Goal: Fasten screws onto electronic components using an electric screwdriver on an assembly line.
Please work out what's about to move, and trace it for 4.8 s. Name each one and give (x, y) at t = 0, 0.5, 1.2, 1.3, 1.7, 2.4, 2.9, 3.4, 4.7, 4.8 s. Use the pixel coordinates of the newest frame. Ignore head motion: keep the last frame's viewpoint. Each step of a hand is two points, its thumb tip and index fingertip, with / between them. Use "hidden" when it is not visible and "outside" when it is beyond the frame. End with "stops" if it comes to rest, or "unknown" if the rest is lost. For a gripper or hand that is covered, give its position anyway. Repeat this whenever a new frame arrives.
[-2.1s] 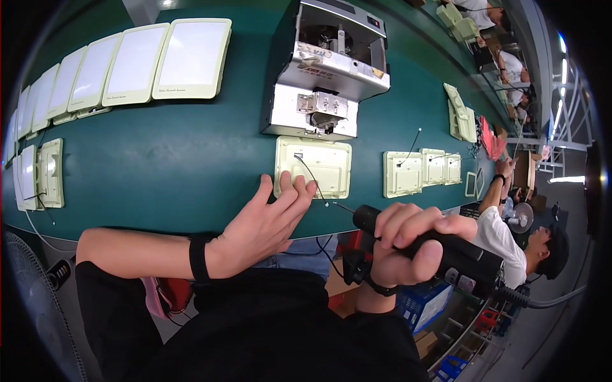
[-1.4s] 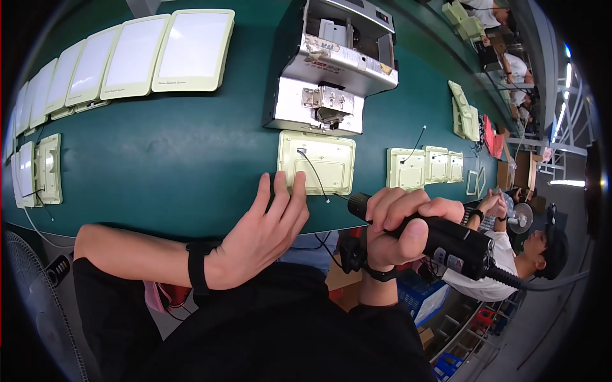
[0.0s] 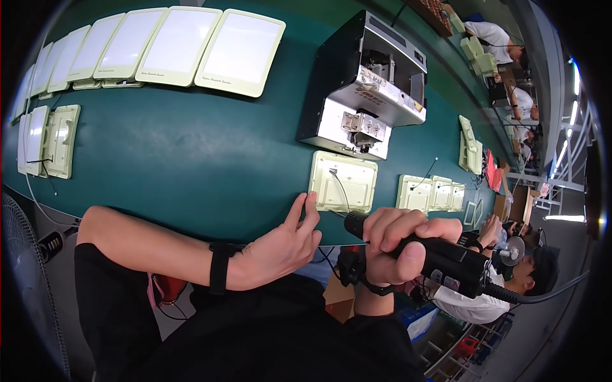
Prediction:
black electric screwdriver: (421, 253) (417, 250) (431, 238) (431, 239) (428, 243) (424, 250) (448, 330) (476, 310) (406, 220) (402, 217)
pale green panel with white face and wire: (343, 182) (343, 182) (197, 185) (183, 188) (125, 165) (52, 144) stops
pale green panel with white face and wire: (414, 194) (414, 194) (414, 194) (414, 194) (414, 194) (414, 194) (414, 194) (343, 215) (293, 205) (293, 205)
left hand: (302, 242)/(291, 233) (308, 240)/(310, 227) (179, 213)/(186, 191) (158, 218)/(166, 191) (115, 196)/(105, 167) (39, 159)/(29, 155) (374, 244)/(398, 225) (321, 248)/(342, 224) (306, 246)/(316, 228) (305, 246)/(315, 228)
right hand: (417, 252)/(427, 228) (419, 257)/(427, 232) (436, 228)/(443, 213) (433, 228)/(441, 213) (430, 233)/(440, 216) (418, 238)/(428, 226) (433, 339)/(441, 325) (469, 325)/(479, 297) (407, 220)/(407, 186) (407, 226)/(408, 187)

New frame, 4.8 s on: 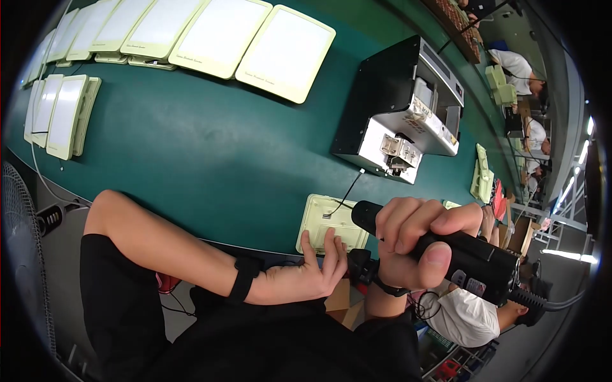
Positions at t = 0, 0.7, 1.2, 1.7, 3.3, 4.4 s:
black electric screwdriver: (438, 248) (430, 251) (467, 261) (497, 223) (496, 225) (459, 263)
left hand: (320, 257)/(333, 241) (321, 260)/(332, 241) (327, 254)/(337, 232) stops
right hand: (445, 259)/(444, 220) (427, 251)/(430, 222) (481, 269)/(483, 238) (519, 213)/(514, 194) (523, 205)/(515, 188) (471, 257)/(472, 243)

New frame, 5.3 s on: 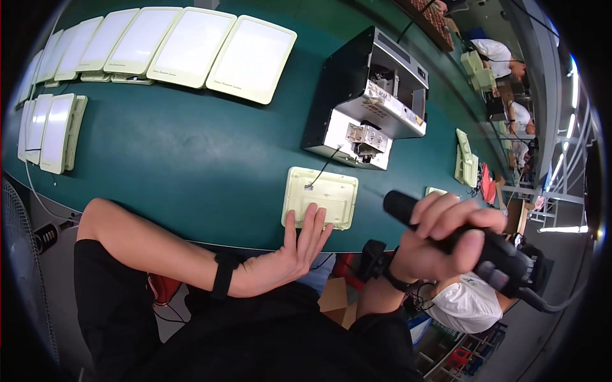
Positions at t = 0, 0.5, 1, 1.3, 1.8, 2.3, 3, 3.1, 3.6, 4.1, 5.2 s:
black electric screwdriver: (461, 241) (432, 226) (374, 223) (373, 234) (368, 224) (468, 181) (417, 259) (416, 259) (411, 261) (411, 258) (384, 269)
left hand: (303, 247)/(325, 220) (308, 242)/(329, 216) (305, 243)/(320, 222) (306, 243)/(296, 231) (302, 245)/(302, 231) (305, 239)/(321, 211) (305, 240)/(298, 225) (304, 241)/(302, 222) (302, 241)/(302, 222) (306, 238)/(297, 223) (267, 208)/(266, 204)
right hand: (467, 222)/(470, 207) (463, 211)/(460, 187) (373, 233)/(385, 197) (364, 252)/(384, 209) (357, 233)/(374, 203) (500, 167)/(493, 154) (423, 265)/(425, 241) (417, 261)/(421, 238) (414, 265)/(422, 246) (411, 257)/(419, 242) (381, 272)/(394, 243)

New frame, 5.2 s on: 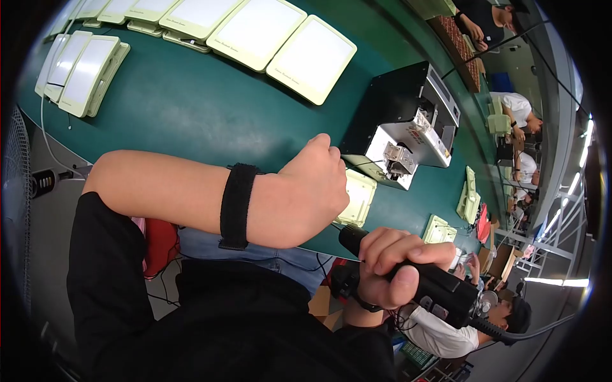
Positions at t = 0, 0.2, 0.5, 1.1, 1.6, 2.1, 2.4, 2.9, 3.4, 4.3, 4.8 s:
black electric screwdriver: (411, 273) (407, 269) (409, 275) (433, 282) (418, 284) (410, 324) (407, 317) (402, 302) (405, 287) (438, 347) (503, 236)
pale green panel with white face and wire: (347, 196) (347, 196) (351, 195) (204, 163) (134, 122) (121, 76) (180, 114) (243, 237) (133, 111) (125, 97) (125, 97)
pale green panel with white face and wire: (435, 230) (435, 230) (435, 230) (435, 230) (435, 230) (435, 230) (435, 230) (435, 230) (435, 230) (400, 228) (352, 228)
left hand: (296, 202)/(297, 198) (300, 202)/(300, 197) (306, 207)/(319, 186) (174, 172)/(226, 153) (135, 137)/(122, 99) (131, 107)/(103, 85) (146, 134)/(158, 108) (163, 233)/(264, 220) (139, 151)/(124, 103) (371, 260)/(392, 238) (326, 253)/(347, 236)
right hand: (412, 274)/(421, 252) (405, 271)/(414, 251) (396, 269)/(407, 249) (445, 282)/(445, 271) (423, 282)/(423, 267) (401, 320)/(411, 308) (396, 313)/(405, 303) (390, 298)/(399, 284) (391, 281)/(401, 269) (424, 349)/(431, 335) (511, 228)/(507, 209)

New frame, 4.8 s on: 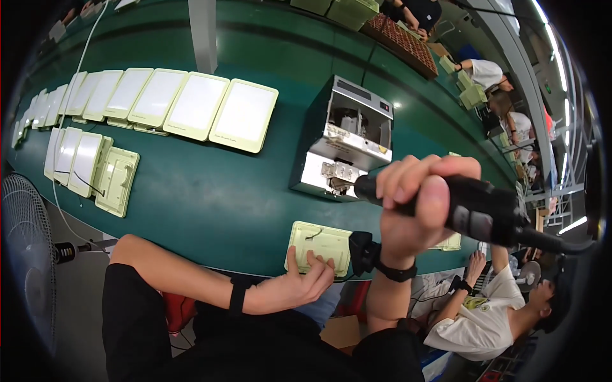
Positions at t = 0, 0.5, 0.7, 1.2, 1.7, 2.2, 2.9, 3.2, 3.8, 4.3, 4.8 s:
black electric screwdriver: (442, 202) (375, 226) (374, 227) (372, 223) (422, 195) (414, 185) (405, 224) (401, 221) (416, 199) (411, 246) (408, 244)
pale green panel with white face and wire: (318, 249) (299, 227) stops
left hand: (312, 279)/(326, 260) (313, 276)/(327, 255) (313, 277)/(327, 257) (311, 283)/(319, 262) (309, 278)/(316, 257) (308, 278)/(315, 258) (307, 280)/(313, 259) (306, 280)/(315, 256) (303, 273)/(307, 250) stops
right hand: (439, 189)/(440, 170) (375, 220)/(387, 198) (370, 221)/(379, 203) (361, 214)/(372, 206) (433, 182)/(436, 166) (416, 159)/(418, 146) (395, 206)/(405, 202) (392, 204)/(399, 200) (418, 172)/(423, 162) (409, 230)/(417, 224) (406, 227)/(413, 223)

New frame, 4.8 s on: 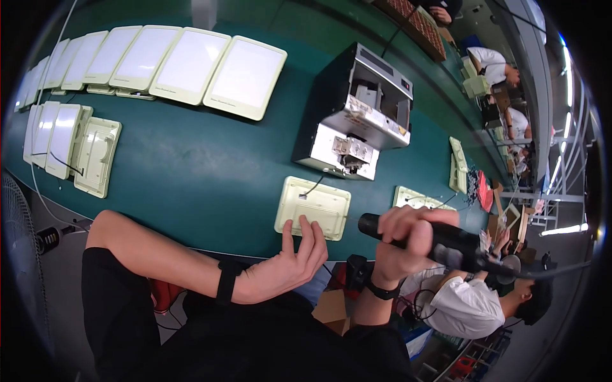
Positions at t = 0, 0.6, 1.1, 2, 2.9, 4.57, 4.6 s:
black electric screwdriver: (427, 241) (433, 229) (402, 230) (362, 226) (486, 191) (411, 264) (413, 264)
right hand: (428, 223)/(432, 219) (453, 204)/(452, 192) (416, 217)/(419, 198) (343, 220)/(361, 200) (521, 174)/(514, 162) (405, 265)/(413, 251) (411, 263)/(418, 248)

